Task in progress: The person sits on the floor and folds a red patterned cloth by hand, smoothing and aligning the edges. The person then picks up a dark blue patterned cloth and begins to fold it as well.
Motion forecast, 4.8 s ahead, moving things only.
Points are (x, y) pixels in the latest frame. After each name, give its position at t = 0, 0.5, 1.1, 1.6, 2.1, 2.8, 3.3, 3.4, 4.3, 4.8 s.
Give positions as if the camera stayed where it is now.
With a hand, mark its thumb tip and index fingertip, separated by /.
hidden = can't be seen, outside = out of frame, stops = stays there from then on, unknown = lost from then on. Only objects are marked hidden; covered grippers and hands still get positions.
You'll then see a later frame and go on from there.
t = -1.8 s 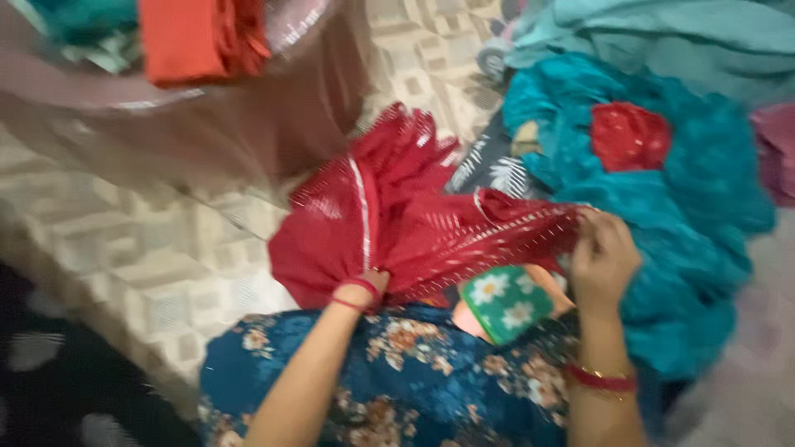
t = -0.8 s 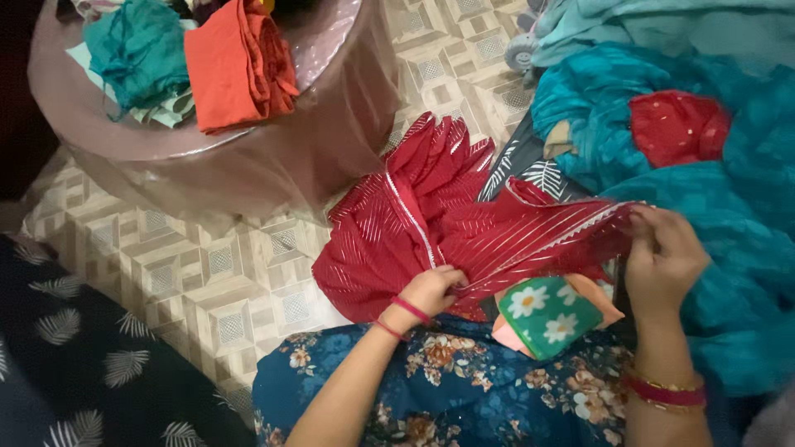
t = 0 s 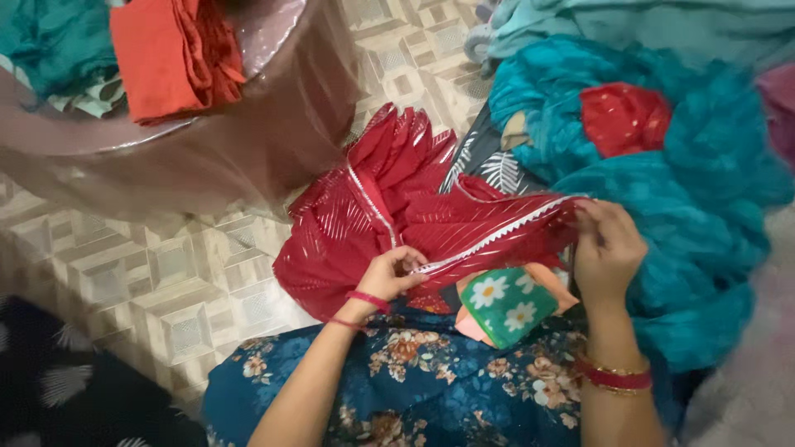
red cloth with silver stripes and white trim: (404, 221) (401, 224) (395, 222) (372, 204) (369, 217) (387, 229) (384, 231) (392, 229) (387, 230) (399, 223)
left hand: (423, 278)/(422, 266) (380, 243)/(381, 241) (349, 221)/(347, 220) (392, 246)/(386, 245) (411, 264)/(406, 262) (406, 285)/(405, 271) (391, 265)/(391, 251) (398, 264)/(385, 253) (385, 238)/(373, 239) (380, 270)/(379, 263)
right hand: (579, 211)/(581, 208) (569, 206)/(567, 204) (546, 220)/(538, 210) (482, 234)/(472, 226) (429, 278)/(417, 270) (493, 264)/(479, 254) (496, 269)/(488, 266) (505, 261)/(499, 258) (528, 235)/(527, 233) (552, 212)/(549, 212)

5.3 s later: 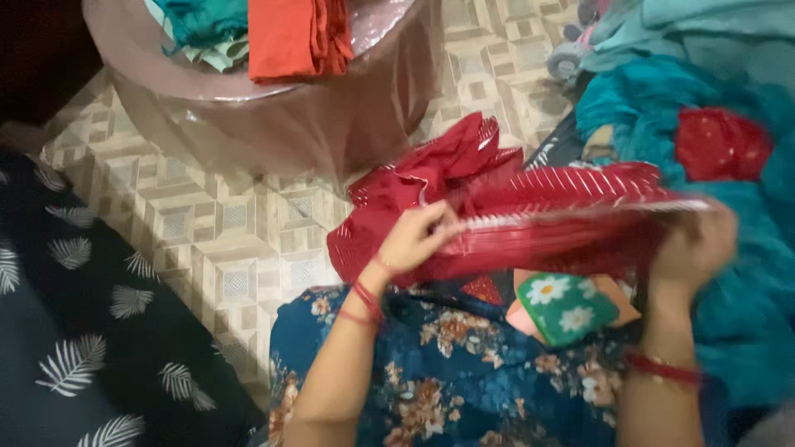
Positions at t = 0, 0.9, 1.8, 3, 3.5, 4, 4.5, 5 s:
red cloth with silver stripes and white trim: (478, 214) (441, 195) (504, 224) (483, 223) (476, 222) (462, 221) (475, 224) (470, 221)
left hand: (461, 232)/(453, 233) (485, 260)/(486, 255) (401, 114)/(405, 116) (490, 271)/(481, 254) (442, 226)/(443, 223) (460, 248)/(457, 241) (443, 217)/(438, 214) (417, 210)/(424, 201)
right hand: (687, 211)/(679, 213) (520, 287)/(505, 272) (744, 258)/(731, 257) (688, 241)/(682, 247) (675, 236)/(667, 242) (653, 230)/(648, 236) (676, 217)/(678, 211) (667, 206)/(666, 204)

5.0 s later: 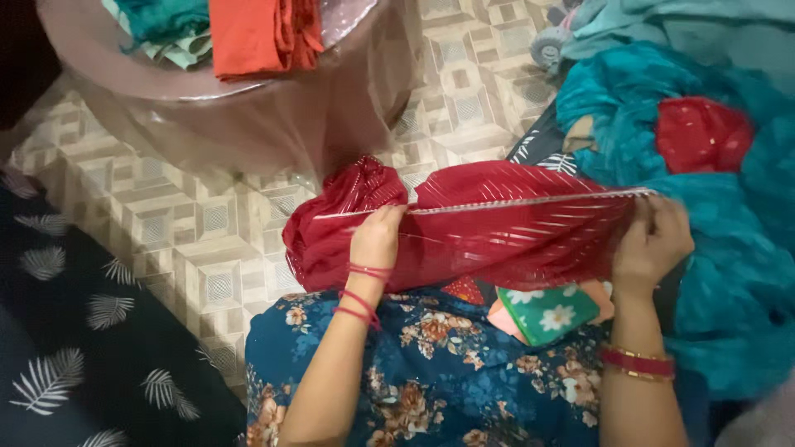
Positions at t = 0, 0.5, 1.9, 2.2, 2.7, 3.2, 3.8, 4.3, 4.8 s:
red cloth with silver stripes and white trim: (450, 226) (437, 223) (402, 226) (403, 220) (412, 223) (411, 227) (434, 78) (432, 229) (371, 221)
left hand: (395, 216)/(402, 206) (425, 226)/(419, 229) (462, 252)/(462, 239) (433, 231)/(430, 226) (435, 241)/(436, 235) (423, 254)/(419, 242) outside (424, 180)/(418, 172) (442, 243)/(447, 238)
right hand: (643, 203)/(643, 202) (582, 220)/(575, 211) (528, 257)/(515, 242) (550, 241)/(544, 234) (565, 237)/(556, 230) (595, 211)/(593, 205) outside (605, 151)/(602, 146) (451, 266)/(441, 263)

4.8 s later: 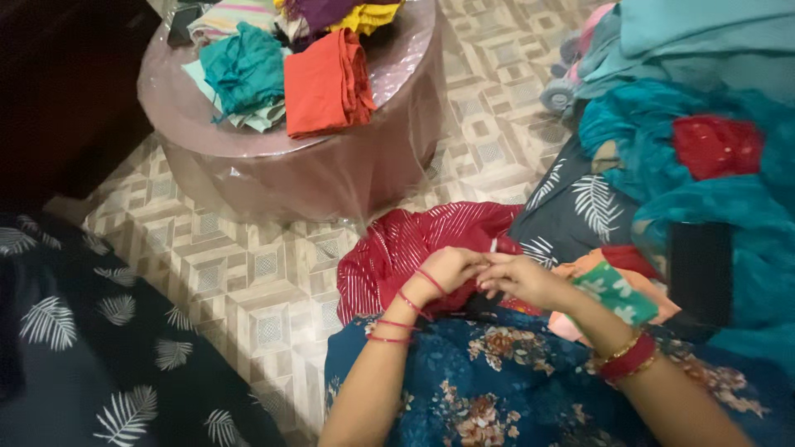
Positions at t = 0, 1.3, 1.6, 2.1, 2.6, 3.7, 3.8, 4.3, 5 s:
red cloth with silver stripes and white trim: (416, 251) (471, 245) (478, 243) (481, 246) (452, 249) (456, 240) (474, 240) (498, 238) (492, 233)
left hand: (481, 267)/(485, 263) (466, 268)/(457, 258) (468, 257)/(464, 247) (459, 244)/(457, 237) (473, 243)/(471, 243) (480, 267)/(482, 257) (472, 266)/(475, 255) (448, 245)/(456, 237) (460, 247)/(462, 240)
right hand: (491, 287)/(481, 285) (628, 213)/(622, 214) (643, 216)/(637, 215) (656, 219)/(650, 216) (552, 248)/(542, 242) (580, 238)/(570, 224) (621, 228)/(613, 217) (652, 221)/(647, 215) (633, 222)/(634, 220)

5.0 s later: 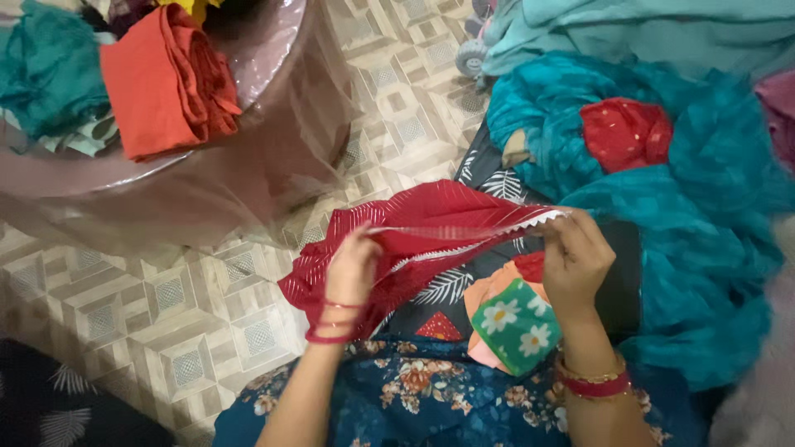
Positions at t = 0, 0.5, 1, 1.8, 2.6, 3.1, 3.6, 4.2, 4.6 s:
red cloth with silver stripes and white trim: (400, 246) (389, 248) (395, 252) (363, 261) (361, 248) (384, 257) (379, 259) (384, 253) (379, 252)
left hand: (374, 258)/(374, 250) (377, 250)/(371, 244) (356, 234)/(358, 222) (379, 244)/(377, 244) (379, 251)/(385, 246) (363, 248)/(362, 237) (382, 237)/(375, 228) (416, 280)/(416, 267) (407, 259)/(398, 245)
right hand: (545, 224)/(545, 222) (559, 206)/(553, 195) (567, 204)/(562, 196) (500, 254)/(485, 244) (488, 220)/(477, 208) (515, 211)/(508, 203) (504, 221)/(496, 213) (521, 202)/(515, 197) (510, 200)/(506, 195)

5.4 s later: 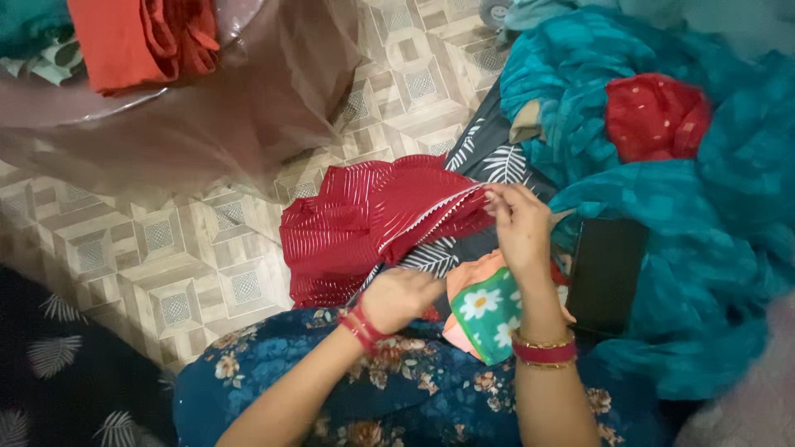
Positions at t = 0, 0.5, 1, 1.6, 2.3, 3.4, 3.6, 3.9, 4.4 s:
red cloth with silver stripes and white trim: (373, 223) (369, 225) (353, 222) (368, 226) (355, 226) (371, 225) (374, 230) (383, 218) (369, 226)
left hand: (436, 295)/(442, 285) (422, 258)/(416, 254) (490, 255)/(507, 227) (415, 283)/(409, 279) (524, 258)/(512, 180) (522, 191)/(513, 147) (549, 196)/(557, 149) (406, 272)/(403, 247) (396, 273)/(391, 251)
right hand: (492, 194)/(488, 188) (490, 195)/(487, 189) (496, 198)/(492, 189) (494, 197)/(489, 192) (487, 206)/(487, 192) (494, 209)/(491, 194) (491, 208)/(495, 195) (491, 210)/(486, 201) (491, 200)/(488, 194)

